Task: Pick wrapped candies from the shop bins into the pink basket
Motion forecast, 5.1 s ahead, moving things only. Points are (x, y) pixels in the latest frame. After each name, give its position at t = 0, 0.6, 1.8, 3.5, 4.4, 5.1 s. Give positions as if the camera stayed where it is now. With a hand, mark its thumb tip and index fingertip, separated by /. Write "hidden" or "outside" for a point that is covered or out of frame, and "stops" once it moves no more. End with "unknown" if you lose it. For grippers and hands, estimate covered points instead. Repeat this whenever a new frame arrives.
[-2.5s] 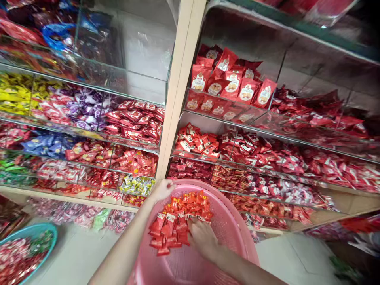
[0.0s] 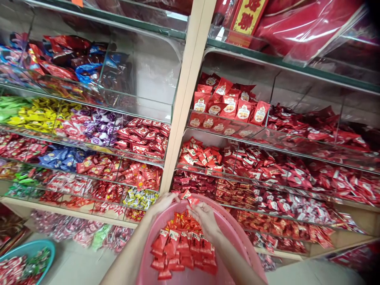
red candy with white label: (189, 197) (184, 202) (184, 204) (210, 158) hidden hidden
right hand: (193, 205)/(198, 210) (186, 210)/(191, 214) (185, 208)/(186, 199) (212, 162)/(212, 162) (210, 173)/(211, 169) (207, 173)/(209, 169)

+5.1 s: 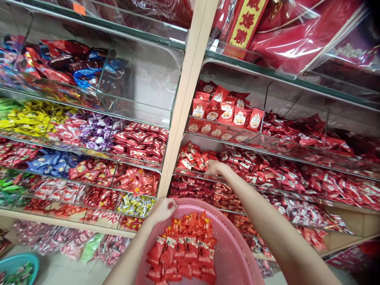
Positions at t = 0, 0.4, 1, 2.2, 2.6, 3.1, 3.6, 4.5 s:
pink plastic basket: (196, 250) (196, 252) (196, 255) (195, 247) (194, 247) (193, 242) (194, 240) (194, 238)
red candy with white label: hidden (206, 171) (208, 237) (207, 163) (202, 162) (203, 163) hidden hidden
right hand: (205, 178)/(207, 174) (205, 173)/(204, 169) (205, 237)/(204, 236) (204, 165)/(203, 166) (202, 165)/(201, 166) (202, 165)/(201, 166) (197, 156)/(194, 152) (193, 157)/(192, 149)

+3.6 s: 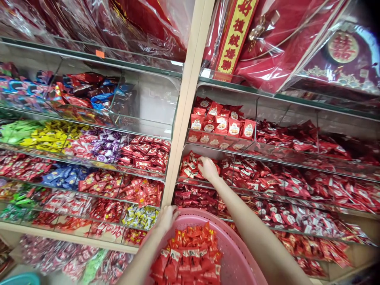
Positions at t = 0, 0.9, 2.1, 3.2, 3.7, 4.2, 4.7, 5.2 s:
pink plastic basket: (201, 252) (200, 249) (203, 270) (204, 276) (204, 276) (203, 275) (203, 274) (200, 267)
red candy with white label: hidden hidden (190, 247) hidden hidden hidden hidden (185, 255)
right hand: (200, 165)/(196, 161) (196, 166)/(194, 158) (190, 249)/(192, 228) (189, 279)/(182, 239) outside/(175, 241) outside/(176, 243) (173, 284)/(171, 242) (188, 203)/(186, 190)

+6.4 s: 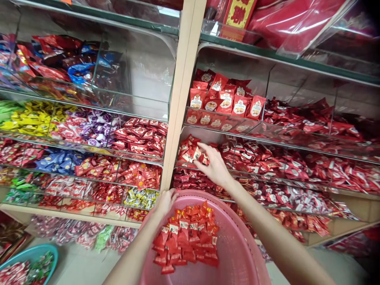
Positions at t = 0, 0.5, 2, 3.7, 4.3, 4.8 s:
red candy with white label: (199, 156) (196, 227) stops
right hand: (196, 162)/(196, 145) (198, 227)/(197, 214) (213, 150)/(207, 145) unknown

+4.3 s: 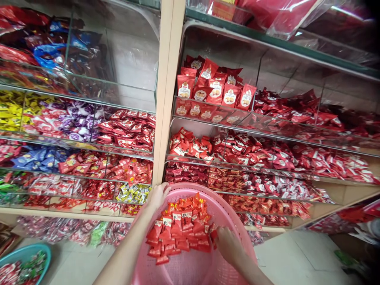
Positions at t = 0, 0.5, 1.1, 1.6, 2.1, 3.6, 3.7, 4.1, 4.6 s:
pink plastic basket: (191, 237) (191, 237) (190, 234) (189, 227) (191, 223) (193, 234) (193, 234) (194, 235) (191, 231)
right hand: (221, 234)/(216, 238) (223, 237)/(217, 241) (220, 227)/(216, 232) (201, 148)/(196, 147) (199, 148)/(195, 147) (219, 231)/(215, 230) (220, 231)/(214, 226) unknown

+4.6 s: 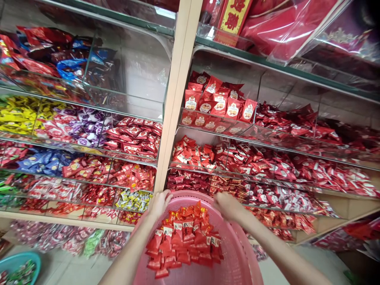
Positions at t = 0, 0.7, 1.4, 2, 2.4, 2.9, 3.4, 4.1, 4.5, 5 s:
red candy with white label: hidden hidden hidden hidden (206, 154) (190, 201) (185, 212) (169, 223) (170, 219) hidden
right hand: (216, 204)/(216, 209) (205, 169)/(202, 160) (209, 168)/(206, 159) (203, 170)/(204, 166) (201, 161)/(199, 158) (192, 209)/(188, 195) (188, 212)/(184, 208) (168, 235)/(167, 222) (173, 223)/(168, 205) (220, 240)/(214, 234)

